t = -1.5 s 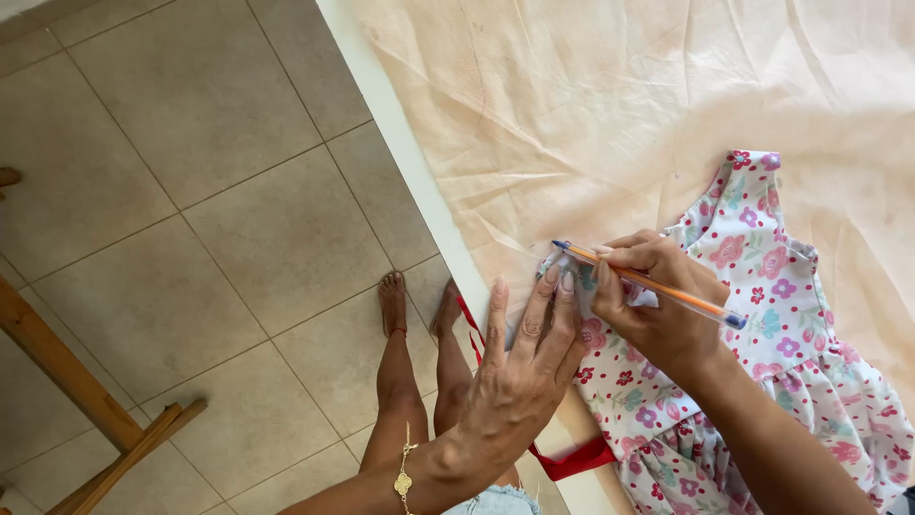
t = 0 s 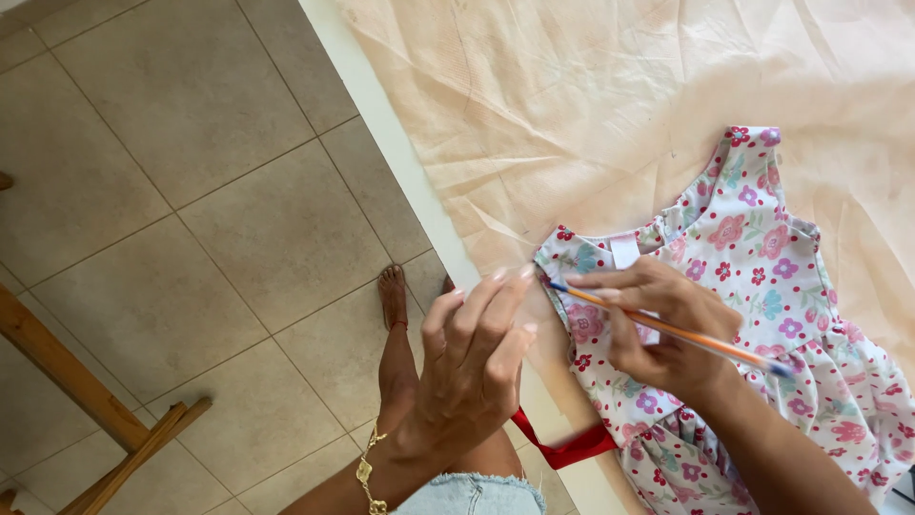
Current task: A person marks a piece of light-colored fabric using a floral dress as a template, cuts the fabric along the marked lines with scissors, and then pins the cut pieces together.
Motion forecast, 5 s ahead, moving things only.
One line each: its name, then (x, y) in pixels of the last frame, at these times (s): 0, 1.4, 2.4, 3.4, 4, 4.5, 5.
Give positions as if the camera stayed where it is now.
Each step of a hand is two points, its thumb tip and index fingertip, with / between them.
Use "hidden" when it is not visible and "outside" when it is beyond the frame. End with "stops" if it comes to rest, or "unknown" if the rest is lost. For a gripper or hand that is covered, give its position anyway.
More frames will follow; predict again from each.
orange pen with blue ends: (669, 329) (666, 401) (675, 342) (703, 367) (634, 316) (652, 334) (657, 369)
left hand: (513, 319)/(525, 335) (544, 324)/(564, 320) (590, 387)/(571, 386) (544, 262)/(562, 234) (554, 255)/(568, 216) (555, 255)/(569, 220) (556, 253)/(567, 225)
right hand: (607, 297)/(604, 300) (590, 400)/(638, 415) (603, 350)/(634, 353) (680, 366)/(629, 309) (570, 295)/(561, 287) (586, 309)/(583, 317) (592, 342)/(584, 344)

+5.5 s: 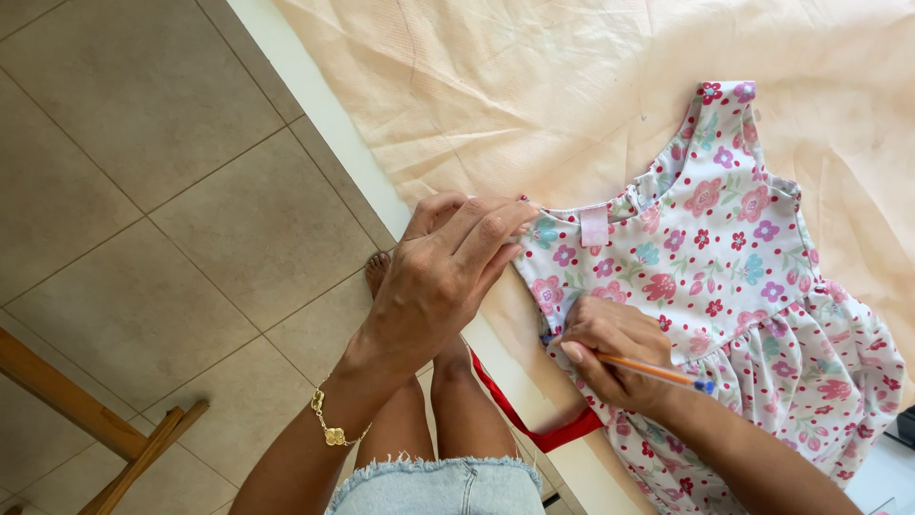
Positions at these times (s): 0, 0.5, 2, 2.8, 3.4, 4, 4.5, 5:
orange pen with blue ends: (633, 366) (653, 386) (650, 422) (728, 461) (745, 428) (680, 505) (661, 504) (664, 500)
floral dress with red ribbon tie: (726, 296) (726, 296) (726, 296) (726, 296) (716, 307) (711, 299) stops
left hand: (523, 237)/(536, 210) (575, 294)/(549, 232) (578, 324)/(553, 249) (614, 439)/(572, 409) (681, 436)/(657, 435) (591, 380)/(619, 381) stops
right hand: (568, 343)/(564, 350) (583, 370)/(580, 372) (595, 405)/(603, 413) (668, 445)/(660, 430) (719, 417)/(695, 392) (630, 460)/(613, 441) (615, 446)/(608, 436) (624, 446)/(618, 444)

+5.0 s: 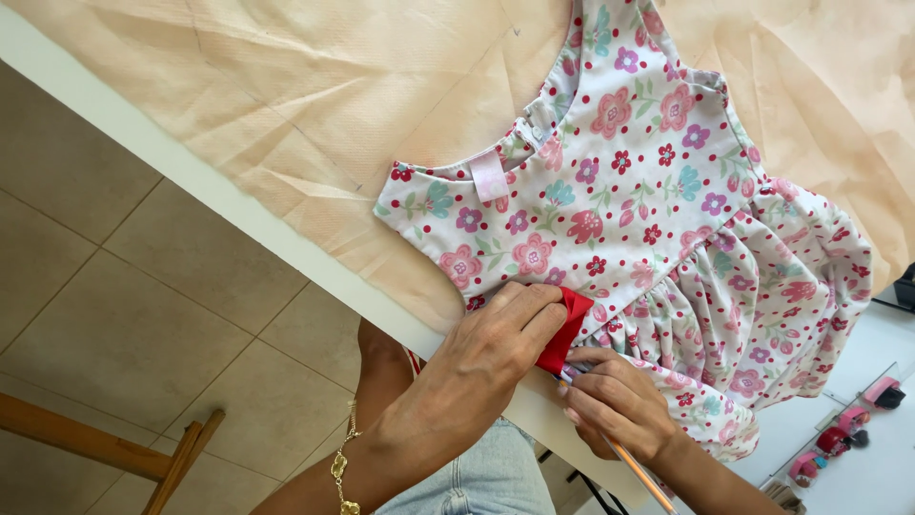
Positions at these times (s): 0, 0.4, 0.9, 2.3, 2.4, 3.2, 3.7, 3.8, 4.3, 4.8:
orange pen with blue ends: (618, 448) (620, 450) (784, 371) (607, 177) (609, 173) (598, 178) (587, 166) (579, 166) (572, 168) (569, 161)
floral dress with red ribbon tie: (635, 229) (636, 231) (650, 233) (672, 237) (672, 238) (670, 237) (666, 239) (663, 234) stops
left hand: (528, 337)/(555, 336) (524, 340)/(561, 335) (588, 459)/(552, 426) (450, 218)/(425, 214) (471, 226)/(420, 170) (507, 193)/(485, 194) (485, 176)/(471, 174) (484, 176)/(464, 170) (481, 252)/(513, 215) (460, 263)/(479, 195)
right hand: (573, 400)/(569, 398) (568, 414)/(562, 401) (755, 359)/(727, 299) (547, 190)/(574, 177) (538, 190)/(579, 176) (532, 220)/(554, 182) (521, 186)/(564, 155) (515, 178)/(551, 151) (512, 175)/(554, 166) (515, 186)/(551, 164)

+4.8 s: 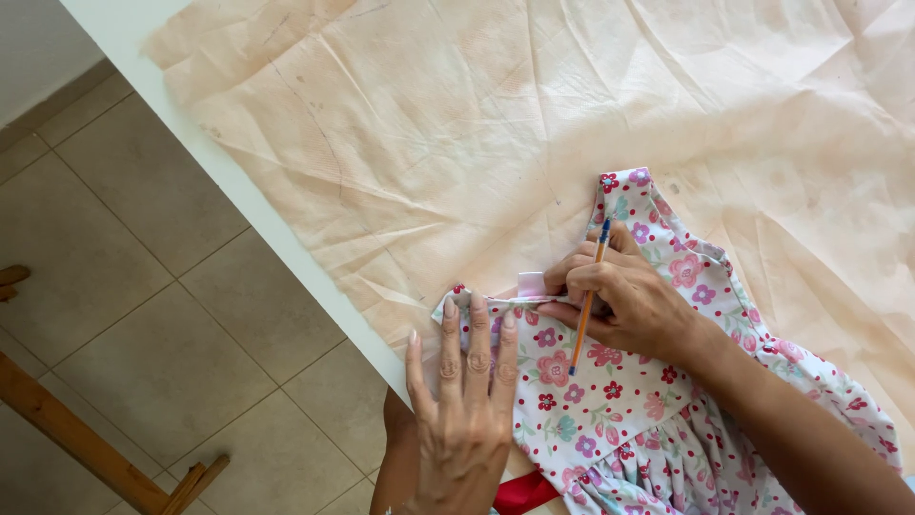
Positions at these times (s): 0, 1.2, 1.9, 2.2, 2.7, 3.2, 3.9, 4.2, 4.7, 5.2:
orange pen with blue ends: (589, 296) (609, 309) (583, 295) (585, 292) (581, 291) (567, 272) (540, 264) (533, 270) (542, 270) (544, 269)
left hand: (488, 366)/(512, 314) (471, 324)/(443, 327) (506, 339)/(510, 322) (493, 350)/(508, 318) (516, 369)/(487, 319) (503, 364)/(497, 316) (505, 358)/(489, 317) (513, 365)/(488, 317) (496, 366)/(500, 324) (489, 371)/(504, 317)
right hand: (542, 308)/(574, 297) (553, 321)/(589, 309) (537, 309)/(570, 291) (539, 308)/(573, 293) (538, 312)/(571, 293) (470, 282)/(443, 280) (490, 283)/(478, 283) (474, 283)/(477, 284) (508, 286)/(491, 292) (513, 285)/(501, 294)

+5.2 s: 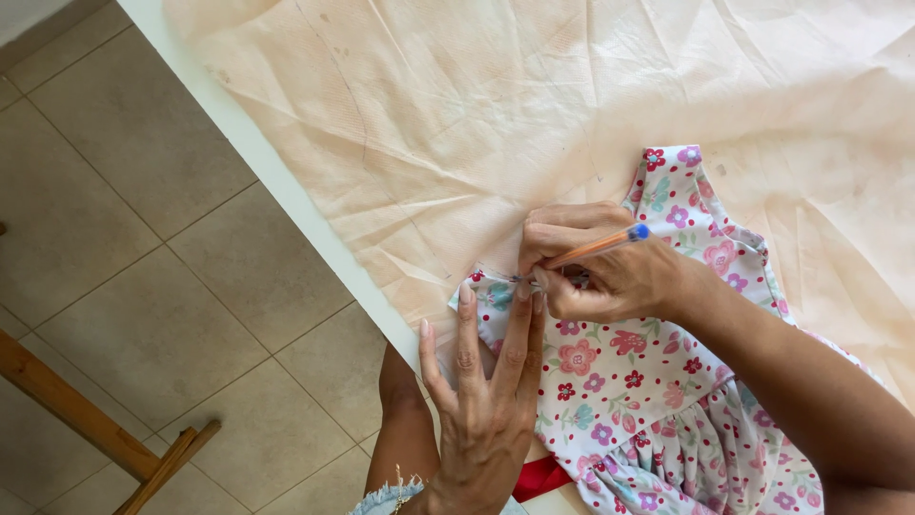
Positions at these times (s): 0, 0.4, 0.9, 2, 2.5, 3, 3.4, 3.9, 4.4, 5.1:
orange pen with blue ends: (586, 250) (624, 310) (596, 275) (591, 295) (622, 285) (607, 309) (640, 377) (592, 368) (594, 367) (710, 377)
left hand: (520, 355)/(538, 298) (521, 348)/(538, 309) (510, 353)/(539, 306) (536, 353)/(541, 309) (531, 353)/(550, 299) (518, 352)/(546, 294) (540, 348)/(551, 299) (552, 354)/(556, 293) (548, 354)/(570, 305) (532, 348)/(565, 296)
right hand: (551, 265)/(538, 274) (577, 319)/(573, 307) (556, 291)/(586, 287) (600, 271)/(588, 303) (564, 296)/(599, 286) (585, 303)/(587, 275) (605, 344)/(575, 317) (562, 337)/(577, 338) (565, 339)/(581, 334) (672, 332)/(668, 340)

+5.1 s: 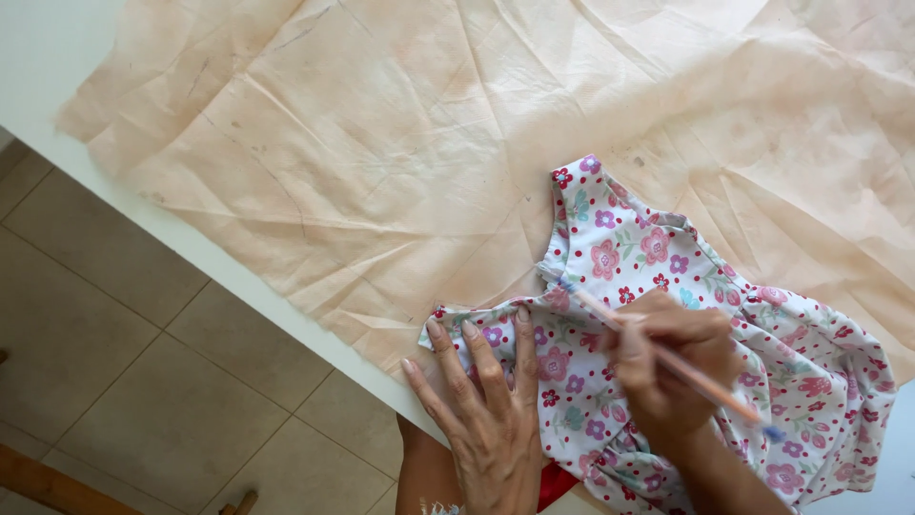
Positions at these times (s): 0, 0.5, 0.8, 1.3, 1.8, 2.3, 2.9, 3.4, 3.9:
orange pen with blue ends: (665, 358) (602, 331) (614, 327) (691, 342) (584, 243) (574, 246) (709, 277) (627, 284) (631, 279)
left hand: (502, 365)/(520, 311) (505, 365)/(519, 307) (501, 368)/(518, 310) (505, 367)/(521, 314) (516, 357)/(523, 313) (526, 356)/(523, 315) (512, 356)/(521, 314) (508, 367)/(522, 313) (512, 359)/(523, 315)
right hand: (623, 323)/(621, 331) (562, 314)/(576, 311) (569, 308)/(586, 305) (632, 288)/(612, 282) (553, 295)/(565, 269) (548, 269)/(562, 263) (641, 272)/(602, 247) (577, 278)/(563, 275) (590, 271)/(568, 269)

